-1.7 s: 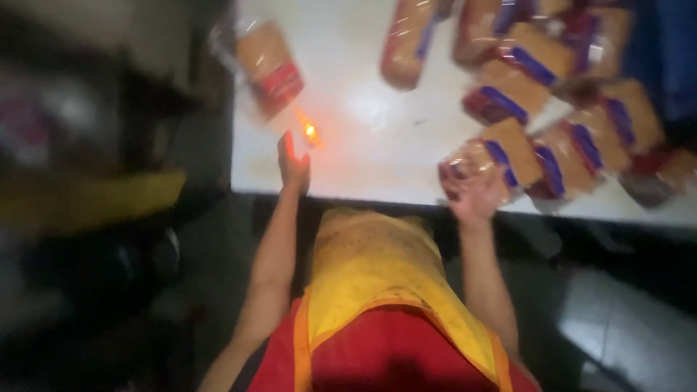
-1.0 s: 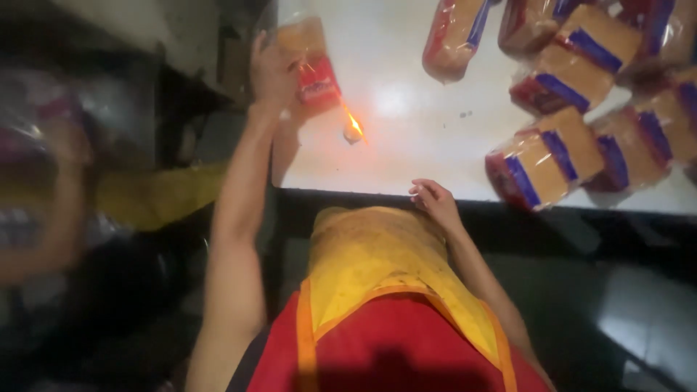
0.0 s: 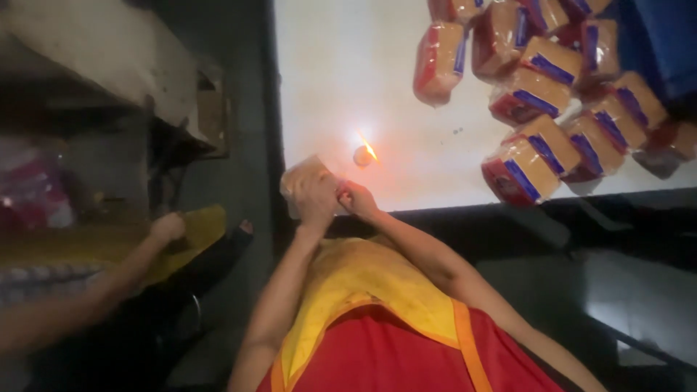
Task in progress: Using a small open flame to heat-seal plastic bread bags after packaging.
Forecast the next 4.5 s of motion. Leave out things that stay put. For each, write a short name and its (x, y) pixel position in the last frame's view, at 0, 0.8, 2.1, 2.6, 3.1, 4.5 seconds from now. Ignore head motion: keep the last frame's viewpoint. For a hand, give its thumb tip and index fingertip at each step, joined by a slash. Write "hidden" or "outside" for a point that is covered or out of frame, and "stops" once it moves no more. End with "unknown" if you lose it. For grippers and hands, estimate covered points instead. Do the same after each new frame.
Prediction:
bagged bread loaf: (309, 185) (311, 170) (327, 169) (331, 176) (327, 174) (323, 164)
left hand: (332, 182)/(329, 176) (333, 196)/(336, 192) (317, 177)/(318, 166) (330, 189)/(316, 160) (331, 192)/(314, 157) (343, 221)/(347, 185)
right hand: (340, 196)/(338, 194) (337, 192)/(330, 177) (336, 153)/(335, 151) (333, 156)/(336, 163) (334, 150)/(334, 152) (346, 205)/(351, 160)

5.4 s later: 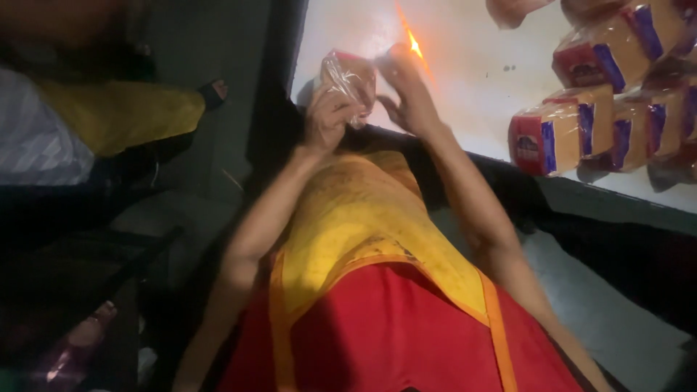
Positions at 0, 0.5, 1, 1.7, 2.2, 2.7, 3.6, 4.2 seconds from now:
bagged bread loaf: (346, 85) (352, 80) (400, 89) (407, 116) (406, 116) (431, 111) (580, 80) (612, 76)
bagged bread loaf: hidden hidden (371, 12) (371, 12) (371, 12) (371, 12) outside (373, 26)
left hand: (350, 110)/(361, 109) (340, 85)/(351, 81) (376, 80)/(381, 62) (390, 75)/(382, 79) (397, 74)/(388, 77) (409, 85)/(406, 82) (369, 38)/outside (381, 62)/(384, 55)
right hand: (380, 95)/(376, 69) (363, 105)/(353, 79) (379, 98)/(378, 80) (413, 67)/(404, 93) (414, 67)/(403, 95) (418, 95)/(427, 93) (494, 101)/(551, 77) (386, 93)/(408, 60)

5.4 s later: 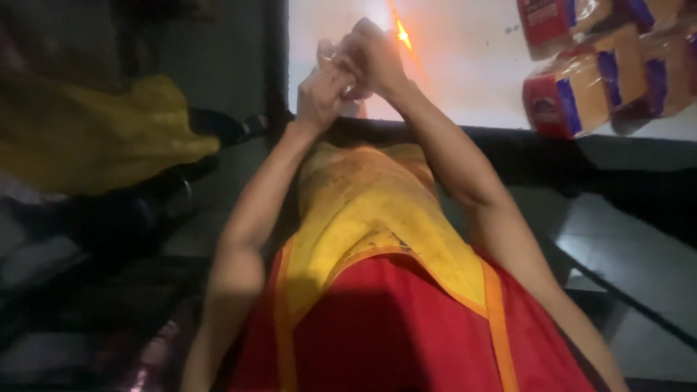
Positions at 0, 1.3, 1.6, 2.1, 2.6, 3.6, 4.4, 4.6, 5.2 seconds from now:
bagged bread loaf: (344, 78) (395, 97) (395, 98) (396, 97) (419, 93) (602, 88) (504, 181) stops
bagged bread loaf: (566, 98) (566, 98) (566, 98) (566, 98) (566, 98) (566, 98) (523, 157) (521, 158) (491, 161)
bagged bread loaf: (615, 65) (615, 65) (615, 65) (615, 65) (615, 65) (615, 65) (615, 65) (615, 65) (543, 131)
left hand: (346, 84)/(350, 81) (401, 51)/(395, 52) (402, 42)/(387, 51) (399, 39)/(384, 49) (407, 64)/(398, 60) (337, 119)/(347, 122) (427, 130)/(427, 117) (439, 143)/(444, 134) (449, 135)/(456, 139)
right hand: (343, 61)/(347, 35) (413, 54)/(401, 62) (402, 50)/(405, 69) (410, 42)/(407, 66) (419, 66)/(427, 73) (499, 101)/(559, 72) (546, 164)/(582, 172) (560, 167)/(592, 166) (532, 152)/(576, 145)

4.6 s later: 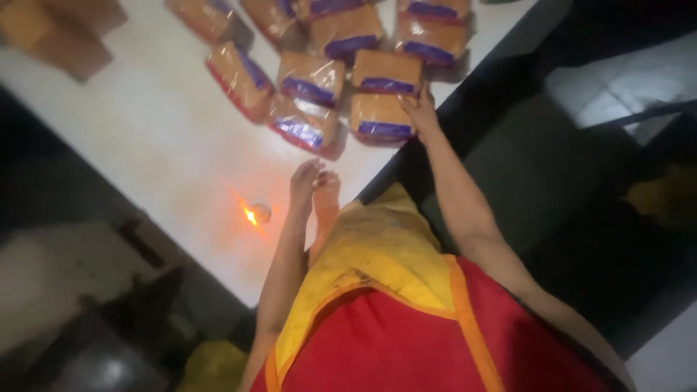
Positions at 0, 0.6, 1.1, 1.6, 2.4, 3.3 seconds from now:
bagged bread loaf: (381, 118) (364, 138) (337, 152) (333, 139) (319, 92) (319, 92)
bagged bread loaf: (387, 72) (359, 95) (325, 109) (290, 61) stops
bagged bread loaf: (430, 46) (430, 46) (430, 46) (430, 46) (430, 46) (377, 154)
bagged bread loaf: hidden outside outside outside outside (352, 73)
left hand: (316, 164)/(318, 157) (307, 155)/(321, 152) (334, 160)/(350, 161) (316, 144)/(329, 130) (365, 119)/(370, 123) (355, 160)/(363, 157)
right hand: (398, 97)/(420, 75) (372, 109)/(392, 78) (339, 105)/(356, 73) (394, 94)/(390, 75) (387, 54)/(397, 12) (370, 93)/(374, 31)

